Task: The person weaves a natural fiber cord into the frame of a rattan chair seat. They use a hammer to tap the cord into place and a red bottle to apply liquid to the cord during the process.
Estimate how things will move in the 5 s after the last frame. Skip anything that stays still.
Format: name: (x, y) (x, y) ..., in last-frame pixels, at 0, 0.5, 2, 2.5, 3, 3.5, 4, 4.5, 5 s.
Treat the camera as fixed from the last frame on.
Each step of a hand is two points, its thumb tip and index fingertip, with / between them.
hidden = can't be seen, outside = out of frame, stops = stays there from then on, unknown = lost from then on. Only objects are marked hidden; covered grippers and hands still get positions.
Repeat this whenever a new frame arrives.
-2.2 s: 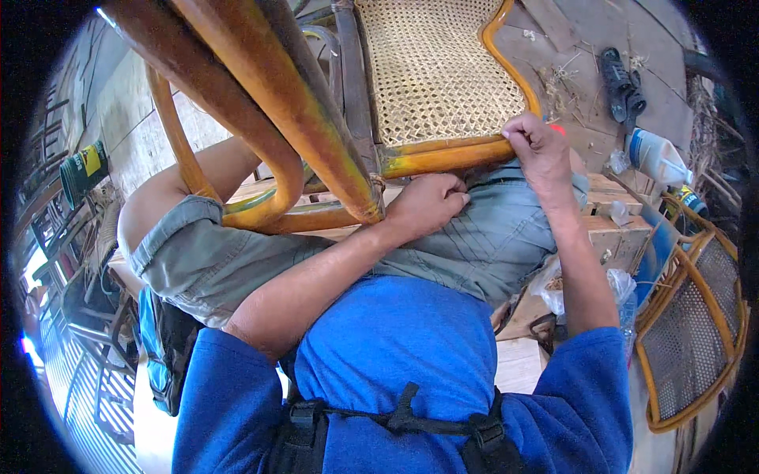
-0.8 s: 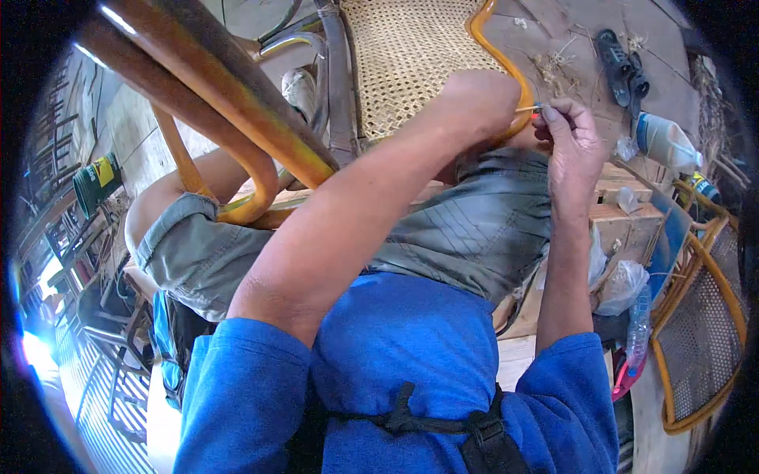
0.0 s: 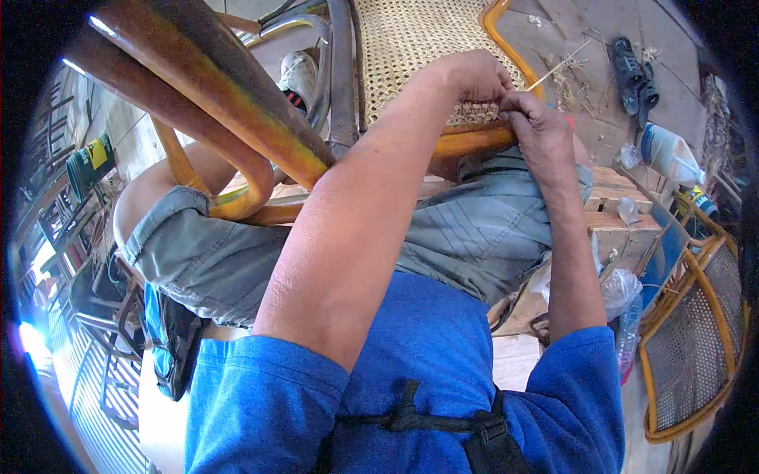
left hand: (506, 107)/(507, 99) (506, 106)/(506, 102) (439, 251)/(444, 229) (438, 253)/(445, 231) (441, 253)/(447, 234) stops
right hand: (510, 112)/(506, 104) (507, 114)/(503, 105) (517, 112)/(515, 105) (513, 117)/(508, 108) (509, 115)/(504, 104) (513, 113)/(514, 104) (521, 118)/(518, 112) stops

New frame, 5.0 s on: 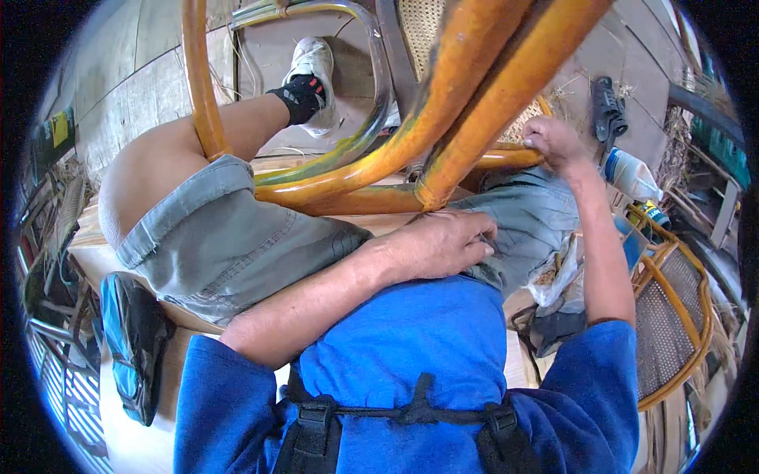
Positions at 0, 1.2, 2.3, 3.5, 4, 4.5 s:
left hand: (488, 254)/(488, 239) (480, 248)/(480, 234) (488, 252)/(488, 238) (518, 143)/(508, 137) (516, 146)/(514, 141) (510, 151)/(514, 147)
right hand: (528, 142)/(529, 140) (530, 145)/(530, 141) (540, 144)/(540, 138) (549, 154)/(550, 160) (549, 168)/(549, 168) (546, 176)/(548, 174)

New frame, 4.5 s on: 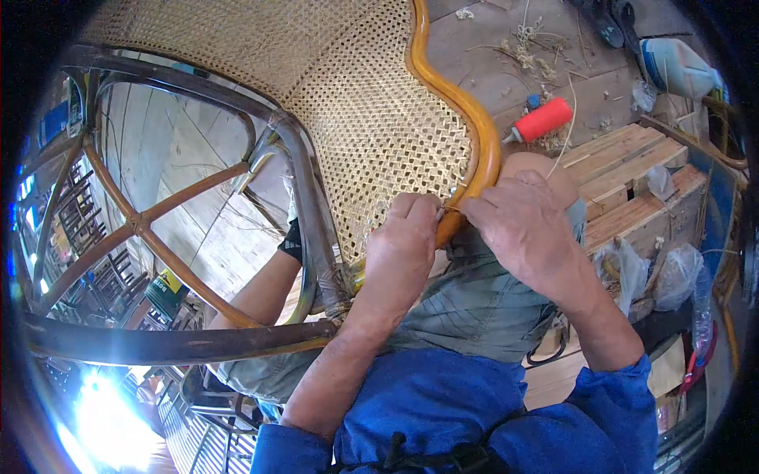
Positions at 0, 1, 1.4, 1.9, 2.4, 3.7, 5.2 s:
thin rattan cord: (566, 140) (454, 189) (481, 152) (489, 166) stops
black-handled hammer: hidden hidden (558, 335) (555, 324) (437, 346) (480, 296) (466, 303)
left hand: (433, 217)/(434, 209) (435, 207)/(434, 201) (434, 199)/(431, 195) (426, 246)/(414, 222) (457, 253)/(429, 210) (459, 264)/(434, 215) (449, 272)/(418, 224)
right hand: (483, 226)/(486, 220) (470, 154)/(468, 149) (619, 248)/(622, 238) (551, 310)/(562, 300) (506, 303)/(515, 310) (514, 265)/(529, 257) (500, 283)/(519, 270)

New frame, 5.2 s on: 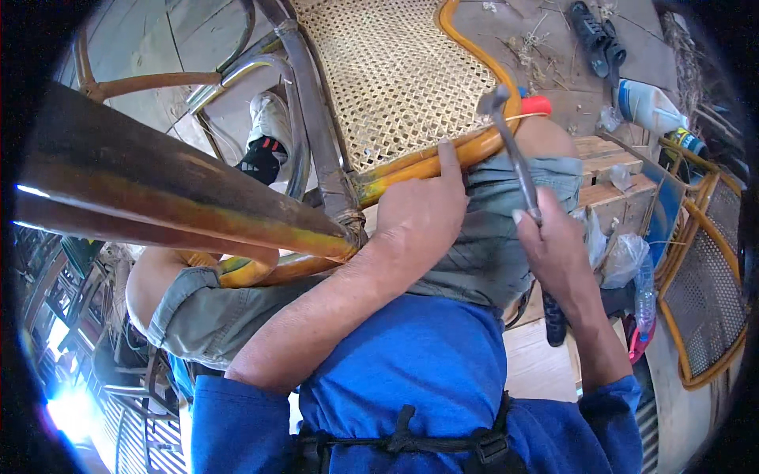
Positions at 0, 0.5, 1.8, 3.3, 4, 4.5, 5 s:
black-handled hammer: (533, 207) (539, 211) (516, 220) (495, 221) (518, 208) (507, 196) (510, 209)
left hand: (459, 205)/(438, 151) (479, 190)/(455, 142) (454, 209)/(432, 157) (445, 226)/(427, 170) (412, 181)/(422, 177) (409, 175)/(419, 171) (410, 173)/(421, 169)
right hand: (522, 213)/(533, 207) (527, 220)/(536, 215) (507, 224)/(522, 224) (495, 232)/(508, 227) (510, 225)/(519, 230) (510, 200)/(517, 212) (516, 211)/(532, 226)

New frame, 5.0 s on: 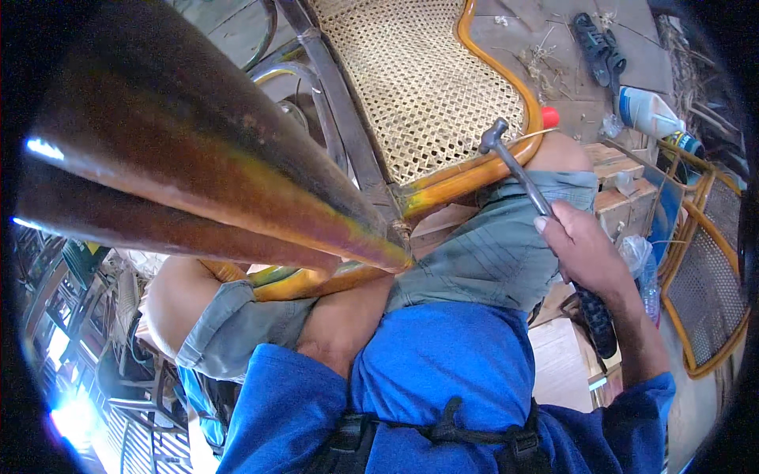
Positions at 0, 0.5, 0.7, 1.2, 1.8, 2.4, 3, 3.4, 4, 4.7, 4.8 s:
black-handled hammer: (550, 220) (540, 216) (550, 204) (550, 202) (595, 253) (539, 279) hidden hidden hidden hidden hidden
metal awl with pale handle: hidden hidden hidden hidden hidden hidden (664, 260) (567, 111) (535, 122) (538, 132) (538, 133)
left hand: (436, 184)/(444, 180) (434, 183)/(441, 179) (434, 182)/(442, 176) (434, 179)/(442, 174) (408, 190)/(412, 181) (405, 207)/(405, 189) (443, 203)/(443, 190) (343, 116)/(336, 104) (322, 100)/(315, 91) stops
right hand: (544, 220)/(556, 233) (535, 218)/(547, 229) (540, 202)/(551, 217) (541, 205)/(552, 215) (578, 261)/(575, 263) (546, 281)/(549, 278) (680, 247)/(666, 226) (603, 79)/(553, 76) (566, 87)/(525, 95) (559, 98)/(528, 107) (560, 98)/(528, 108)

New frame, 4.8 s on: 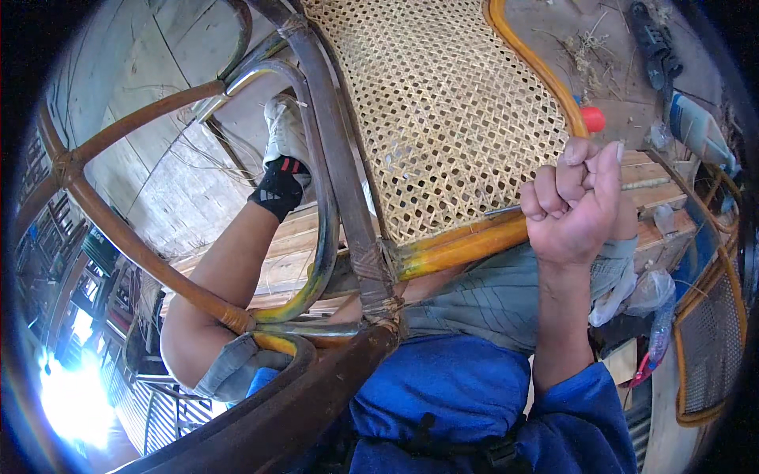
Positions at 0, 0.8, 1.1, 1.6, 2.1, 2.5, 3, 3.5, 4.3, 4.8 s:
metal awl with pale handle: (581, 197) (576, 185) (583, 199) (575, 190) (568, 169) (572, 174) (639, 184) (636, 177) (672, 270) (680, 319)
left hand: (315, 108)/(308, 96) (309, 111)/(303, 96) (307, 113)/(301, 98) (306, 114)/(300, 99) (306, 111)/(300, 96) (308, 103)/(302, 89) (358, 180)/(352, 152) (488, 245)/(486, 221) (500, 289)/(538, 297) (513, 327)/(526, 297)
right hand: (621, 148)/(576, 161) (591, 125)/(557, 163) (633, 151)/(592, 167) (612, 131)/(565, 154) (586, 106)/(550, 139) (604, 111)/(566, 138) (682, 146)/(648, 144) (679, 139)/(652, 141) (541, 310)/(539, 311) (694, 318)/(697, 297)

